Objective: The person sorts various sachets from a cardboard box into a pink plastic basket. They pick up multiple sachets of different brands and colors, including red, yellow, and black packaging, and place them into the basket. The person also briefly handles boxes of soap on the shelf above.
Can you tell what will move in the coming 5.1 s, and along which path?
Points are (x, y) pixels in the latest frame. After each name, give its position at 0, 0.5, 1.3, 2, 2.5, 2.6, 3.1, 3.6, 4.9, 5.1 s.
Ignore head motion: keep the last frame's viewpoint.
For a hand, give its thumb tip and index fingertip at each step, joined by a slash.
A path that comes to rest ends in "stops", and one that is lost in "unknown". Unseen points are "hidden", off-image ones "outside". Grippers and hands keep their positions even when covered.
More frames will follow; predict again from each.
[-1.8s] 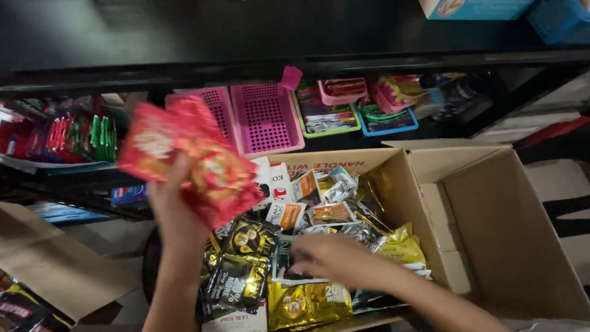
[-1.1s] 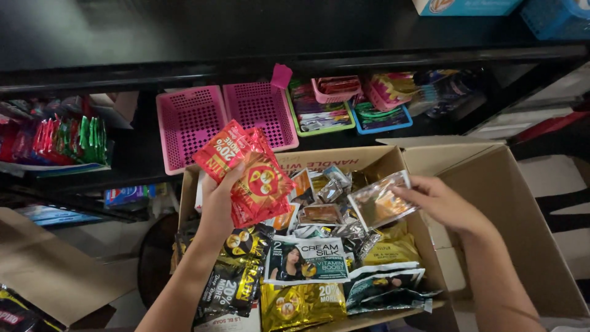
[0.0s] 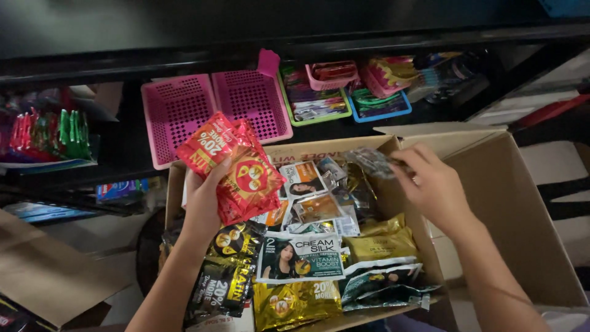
bunch of red keratin sachets: (233, 168) (233, 168) (234, 167) (235, 168) (234, 169) (233, 168) (233, 169) (234, 169) (238, 170) (248, 170)
green and white Cream Silk sachet: (301, 257) (301, 257) (301, 257) (301, 242) (305, 240) (305, 240) (355, 213) (381, 290) (382, 282) (382, 282)
shiny gold keratin sachet: (373, 163) (357, 185) (340, 275) (299, 295) stops
left hand: (224, 160)/(223, 150) (223, 160)/(221, 150) (223, 159)/(224, 149) (225, 159)/(225, 150) (226, 159)/(229, 150) (225, 159)/(227, 149) (223, 158)/(227, 149) (224, 160)/(227, 153) (231, 158)/(234, 148) (241, 161)/(242, 152)
right hand: (392, 170)/(391, 157) (386, 196)/(376, 178) (344, 258)/(326, 249) (307, 261)/(303, 211) (309, 265)/(318, 218) (306, 258)/(314, 216) (390, 232)/(385, 221) (443, 322)/(414, 308) (432, 198)/(415, 170) (379, 178)/(379, 164)

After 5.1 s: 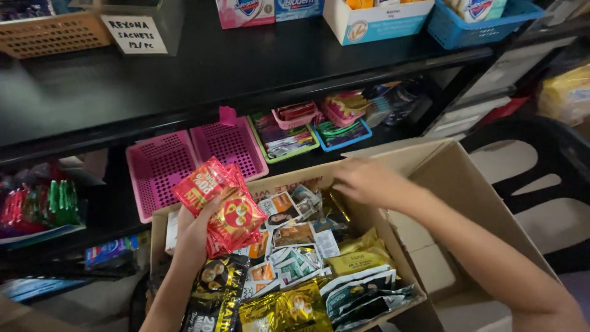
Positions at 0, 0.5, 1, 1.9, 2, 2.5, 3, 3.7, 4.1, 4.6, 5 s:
bunch of red keratin sachets: (221, 207) (219, 206) (221, 206) (216, 207) (212, 205) (207, 204) stops
gold sachet with dark silver back: (337, 208) (338, 206) (325, 180) (300, 225) (302, 206) (280, 316) stops
silver and orange sachet: (293, 235) (293, 235) (293, 235) (293, 235) (293, 235) (293, 235) (293, 235) (293, 235) (302, 199) (309, 191) (309, 191)
left hand: (213, 199)/(213, 192) (212, 199)/(212, 192) (213, 199)/(213, 188) (209, 201)/(209, 190) (205, 200)/(206, 191) (196, 198)/(197, 189) stops
right hand: (337, 193)/(335, 181) (330, 207)/(324, 182) (344, 173)/(344, 166) (308, 217)/(300, 209) (311, 203)/(302, 195) (290, 308)/(268, 289) (322, 250)/(315, 220) (315, 243)/(303, 218) (327, 193)/(316, 187) (347, 223)/(333, 213) (328, 204)/(319, 196)

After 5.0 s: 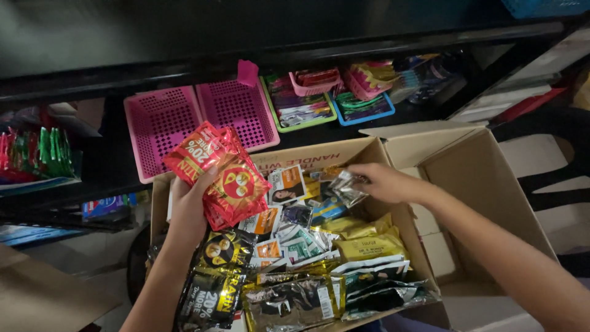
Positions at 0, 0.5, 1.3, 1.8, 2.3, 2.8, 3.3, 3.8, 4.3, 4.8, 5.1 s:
bunch of red keratin sachets: (219, 175) (220, 174) (218, 175) (216, 174) (210, 174) (210, 172) (213, 173) (214, 170) (306, 168) (366, 151) (350, 161)
silver and orange sachet: (330, 173) (330, 173) (330, 173) (330, 173) (334, 175) (302, 185) (346, 181) (373, 146) hidden hidden hidden
bunch of black and gold keratin sachets: (217, 277) (217, 277) (217, 277) (217, 277) (217, 277) (217, 277) (217, 277) (217, 277) (217, 277) (207, 268) (206, 269)
left hand: (209, 170)/(210, 159) (210, 169)/(212, 159) (207, 169)/(209, 160) (206, 170)/(207, 160) (200, 167)/(202, 156) (196, 165)/(200, 154) (199, 165)/(202, 154) (199, 162)/(203, 152) (291, 169)/(292, 157) (215, 253)/(183, 201) (212, 263)/(174, 206)
right hand: (351, 190)/(342, 180) (314, 236)/(312, 205) (342, 284)/(293, 271) (337, 219)/(328, 208) (329, 223)/(325, 202) (327, 197)/(306, 190) (356, 180)/(355, 183) (380, 160)/(385, 145) (327, 180)/(314, 153) (372, 146)/(368, 136) (359, 156)/(358, 146)

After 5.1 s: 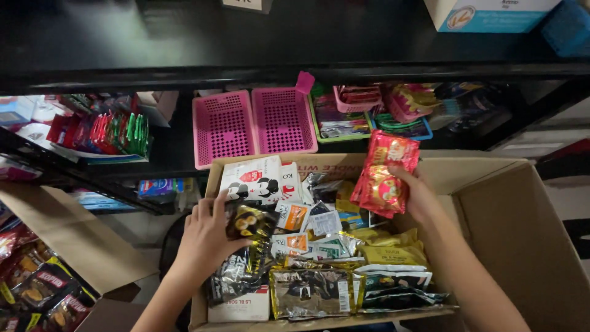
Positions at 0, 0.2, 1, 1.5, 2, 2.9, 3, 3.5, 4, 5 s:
gold sachet with dark silver back: (312, 293) (312, 293) (312, 293) (312, 293) (312, 293) (312, 293) (312, 293) (312, 293) (312, 293) (318, 313)
orange and white Cream Silk sachet: hidden hidden hidden hidden (311, 185) (325, 219) (326, 217) (311, 234) (328, 195) (328, 192)
left hand: (250, 245)/(226, 189) (231, 237)/(219, 203) (231, 239)/(227, 196) (295, 215)/(301, 208) (306, 215)/(307, 216) (288, 255)/(293, 247) (292, 254)/(299, 245) (326, 220)/(331, 215) (325, 174)/(326, 161) (318, 322)/(324, 303)

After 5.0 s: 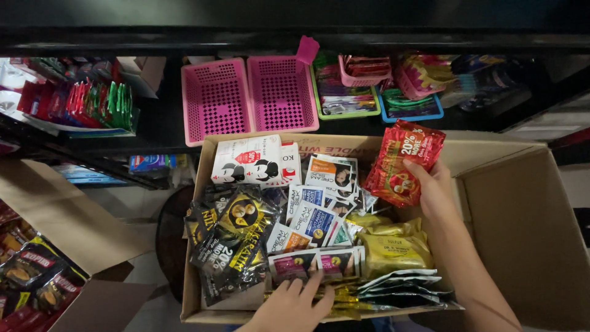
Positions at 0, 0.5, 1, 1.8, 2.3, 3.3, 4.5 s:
left hand: (317, 308)/(324, 289) (313, 314)/(330, 283) (327, 313)/(333, 291) (321, 276)/(333, 237) (342, 243)/(357, 234) (319, 178)/(314, 172) (313, 193)/(318, 175)

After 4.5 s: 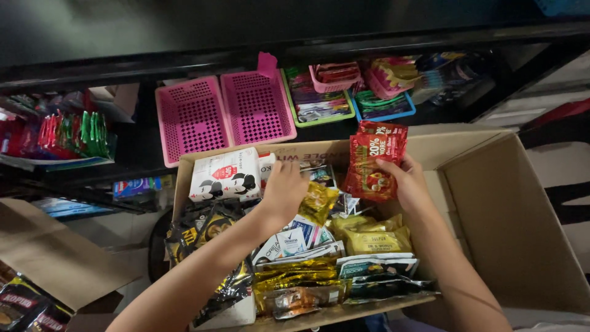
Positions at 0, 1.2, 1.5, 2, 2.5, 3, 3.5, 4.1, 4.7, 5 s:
blue and white Cream Silk sachet: hidden hidden hidden hidden (280, 225) (287, 234) (290, 210) stops
left hand: (292, 195)/(295, 176) (337, 219)/(335, 216) (315, 182)/(319, 177) (318, 267)/(334, 231) (296, 290)/(311, 271) (292, 310)/(306, 285) (302, 319)/(307, 287) (286, 290)/(299, 250) (175, 148)/(174, 137) (177, 155)/(162, 154)

